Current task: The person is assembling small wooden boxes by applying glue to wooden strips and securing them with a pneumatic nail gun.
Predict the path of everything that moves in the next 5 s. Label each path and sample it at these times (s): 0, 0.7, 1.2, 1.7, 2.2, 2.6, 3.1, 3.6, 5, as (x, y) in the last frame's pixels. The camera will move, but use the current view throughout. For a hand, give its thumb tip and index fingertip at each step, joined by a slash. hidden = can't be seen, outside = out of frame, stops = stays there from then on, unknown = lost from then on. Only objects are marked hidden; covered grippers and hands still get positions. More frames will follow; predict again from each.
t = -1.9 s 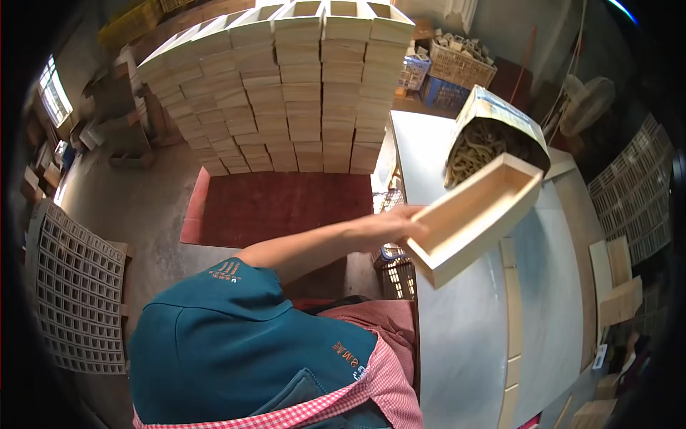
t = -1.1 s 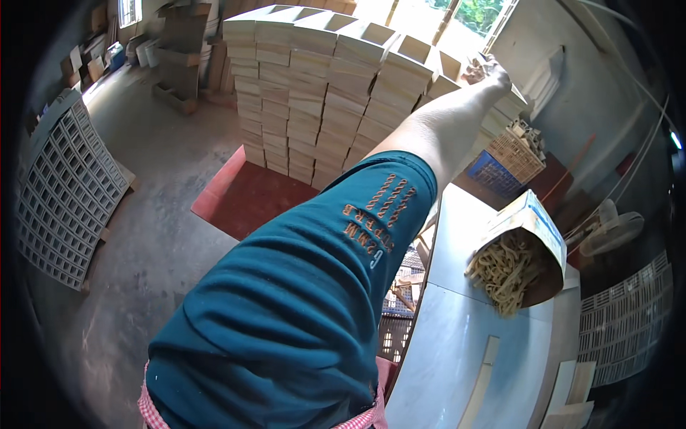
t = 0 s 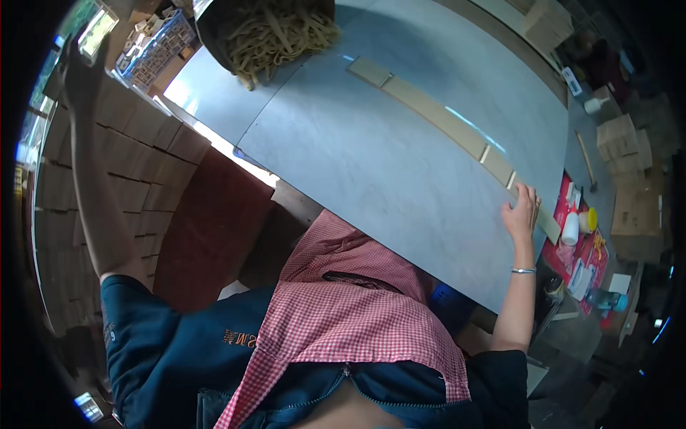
grooved wooden strip forming a box frame: (456, 130) (466, 142) (454, 129) (404, 156) (398, 164) (400, 163) (398, 160) (373, 158) (409, 197)
tan rubber band: hidden hidden hidden hidden hidden hidden hidden (303, 40) (379, 181)
right hand: (510, 205)/(517, 187) (535, 220)/(541, 205) (508, 171)/(512, 165) (442, 186)/(447, 179) (432, 191)/(441, 185) (434, 191)/(441, 184) (364, 198)/(351, 180) (296, 51)/(301, 49) (353, 229)/(352, 215)

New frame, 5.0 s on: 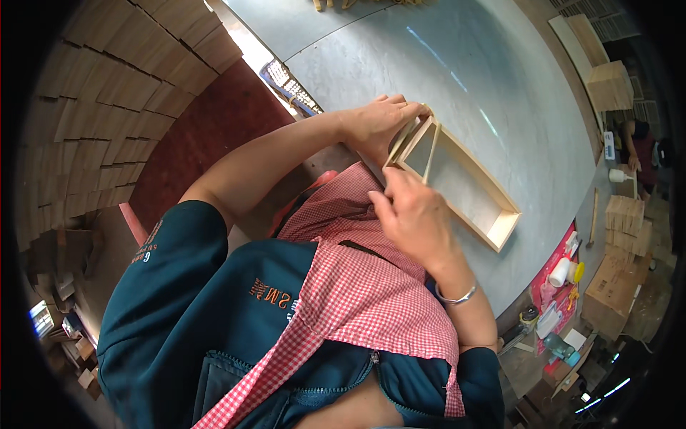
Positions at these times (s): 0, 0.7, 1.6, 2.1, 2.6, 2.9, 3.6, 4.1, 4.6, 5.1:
grooved wooden strip forming a box frame: (457, 182) (453, 182) (453, 181) (462, 184) (491, 196) (476, 192) (461, 190) (473, 189) (470, 170) (473, 169)
tan rubber band: (431, 153) (394, 131) hidden hidden hidden hidden hidden hidden hidden hidden
white glue bottle with red nozzle: (560, 271) (560, 271) (560, 271) (560, 271) (560, 271) (560, 271) (561, 270) (580, 284) (479, 211) (480, 202)
left hand: (393, 166)/(428, 116) (380, 163)/(420, 112) (392, 161)/(395, 137) (394, 151)/(394, 144) (445, 118)/(441, 121) (426, 146)/(430, 132) (411, 153)/(424, 127) (415, 167)/(427, 135) (422, 167)/(432, 138) (423, 167)/(434, 140)
right hand: (390, 193)/(394, 177) (500, 237)/(520, 213) (443, 171)/(473, 148) (489, 194)/(508, 183) (537, 254)/(525, 251) (510, 247)/(504, 242) (555, 273)/(563, 283) (575, 290)/(574, 289) (478, 225)/(504, 207) (474, 208)/(502, 197)

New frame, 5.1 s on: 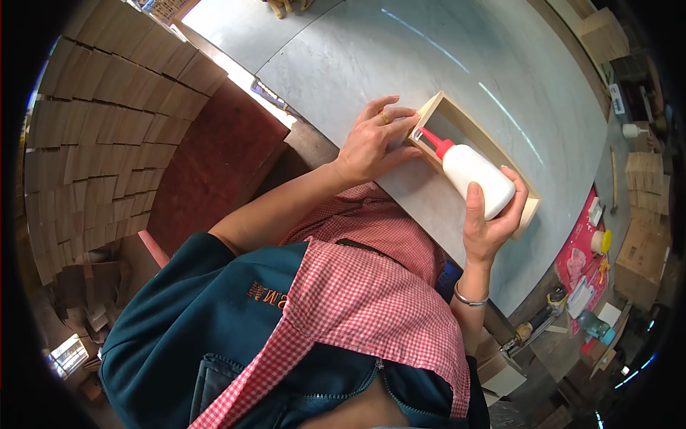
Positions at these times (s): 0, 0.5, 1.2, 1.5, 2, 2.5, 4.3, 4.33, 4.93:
grooved wooden strip forming a box frame: (467, 144) (458, 156) (469, 161) (473, 163) (472, 163) (472, 163) (472, 162) (471, 162) (459, 161)
white glue bottle with red nozzle: (475, 178) (489, 145) (529, 194) (544, 223) (539, 252) (533, 279) (524, 283) (525, 284) (582, 254)
left hand: (413, 151)/(419, 120) (413, 153)/(418, 122) (409, 152)/(418, 121) (407, 150)/(414, 120) (403, 146)/(412, 118) (402, 144)/(411, 116) (402, 144)/(412, 116) (402, 144)/(412, 116) (383, 138)/(392, 113)
right hand: (469, 185)/(501, 169) (485, 150)/(514, 143) (530, 196)/(550, 197) (546, 225)/(561, 228) unknown

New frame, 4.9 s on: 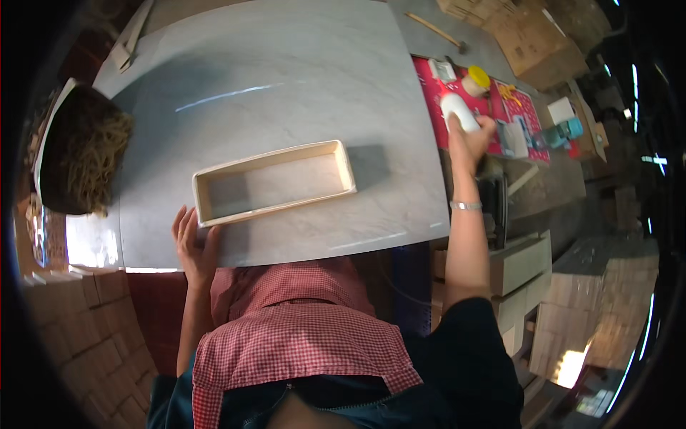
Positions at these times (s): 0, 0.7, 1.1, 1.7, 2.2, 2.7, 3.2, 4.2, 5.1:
grooved wooden strip forming a box frame: (274, 182) (250, 171) (252, 170) (269, 175) (268, 183) (251, 221) (254, 217) (264, 160) (263, 218)
wide thin wooden panel: hidden hidden hidden (508, 333) (396, 169) (253, 192) (255, 192) (271, 189) (268, 188)
narrow wooden slat: (522, 180) (522, 180) (522, 180) (522, 180) (522, 180) (522, 180) (522, 180) (522, 180) (540, 173)
left hand: (212, 230)/(199, 210) (190, 215)/(175, 199) (197, 216)/(179, 197) (208, 222)/(189, 199) (221, 224)/(205, 204) (213, 227)/(203, 217) (210, 227)/(201, 218) (198, 235)/(193, 225) (175, 236)/(159, 215)
right hand: (452, 115)/(473, 120) (554, 306)/(548, 306) (473, 327)/(481, 340) (491, 333)/(494, 347) (441, 231)/(455, 191) (327, 186)/(299, 154) (325, 192)/(302, 168) (360, 192)/(361, 194) (539, 190)/(541, 194)

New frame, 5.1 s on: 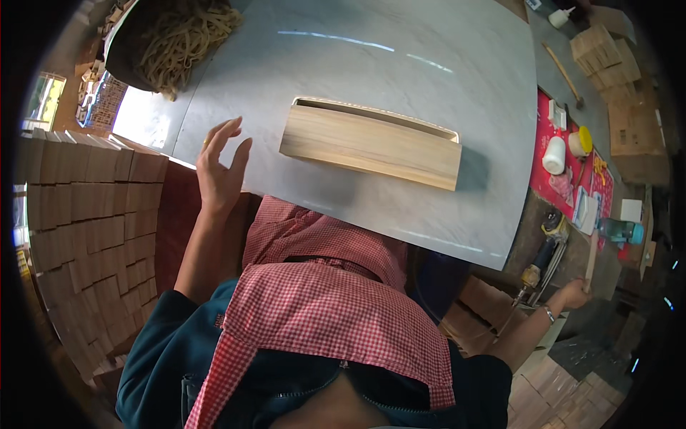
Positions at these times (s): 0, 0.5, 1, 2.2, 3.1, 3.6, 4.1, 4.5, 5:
narrow wooden slat: (591, 261) (395, 106) (381, 109) stops
left hand: (248, 146)/(240, 118) (300, 98)/(305, 80) (303, 92)/(306, 86) (302, 96)/(304, 90) (288, 107)/(292, 102) (285, 109)/(292, 103) (398, 177)/(408, 133) (410, 182)/(415, 148) (405, 182)/(412, 149)
right hand: (582, 276)/(581, 280) (475, 142)/(473, 130) (465, 133)/(462, 125) (469, 130)/(465, 128) (463, 157)/(462, 151) (456, 157)/(457, 150) (454, 156)/(459, 150) (453, 146)/(454, 149) (452, 176)/(449, 183)

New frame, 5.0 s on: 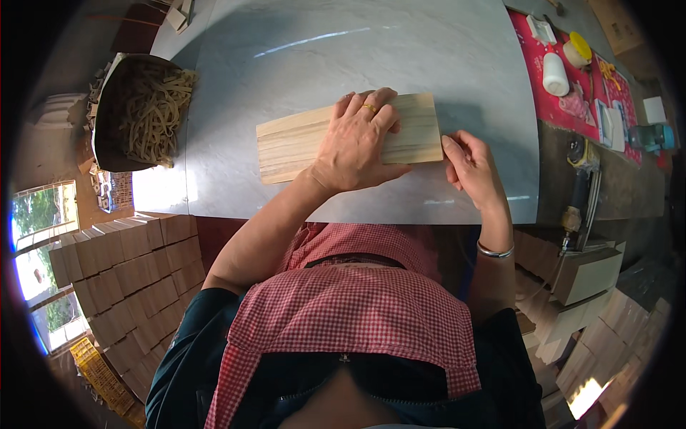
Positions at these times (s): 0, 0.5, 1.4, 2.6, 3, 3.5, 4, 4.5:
wide thin wooden panel: (343, 143) (345, 142) (347, 143) (347, 144) (348, 147) (349, 148) (351, 145) (357, 142)
yellow and black pneumatic nail gun: (580, 180) (580, 180) (580, 180) (580, 180) (580, 180) (585, 174) (584, 182) (529, 191)
left hand: (399, 164)/(389, 130) (400, 167)/(389, 131) (411, 166)/(395, 138) (413, 168)/(393, 146) (417, 165)/(401, 140) (419, 158)/(410, 126) (424, 156)/(416, 122) (429, 154)/(420, 123)
right hand: (445, 141)/(445, 148) (440, 161)/(445, 161) (452, 168)/(456, 172) (453, 169)/(451, 165) (455, 170)/(452, 168) (578, 181)/(594, 176) (567, 195)/(574, 199) (504, 216)/(514, 214)

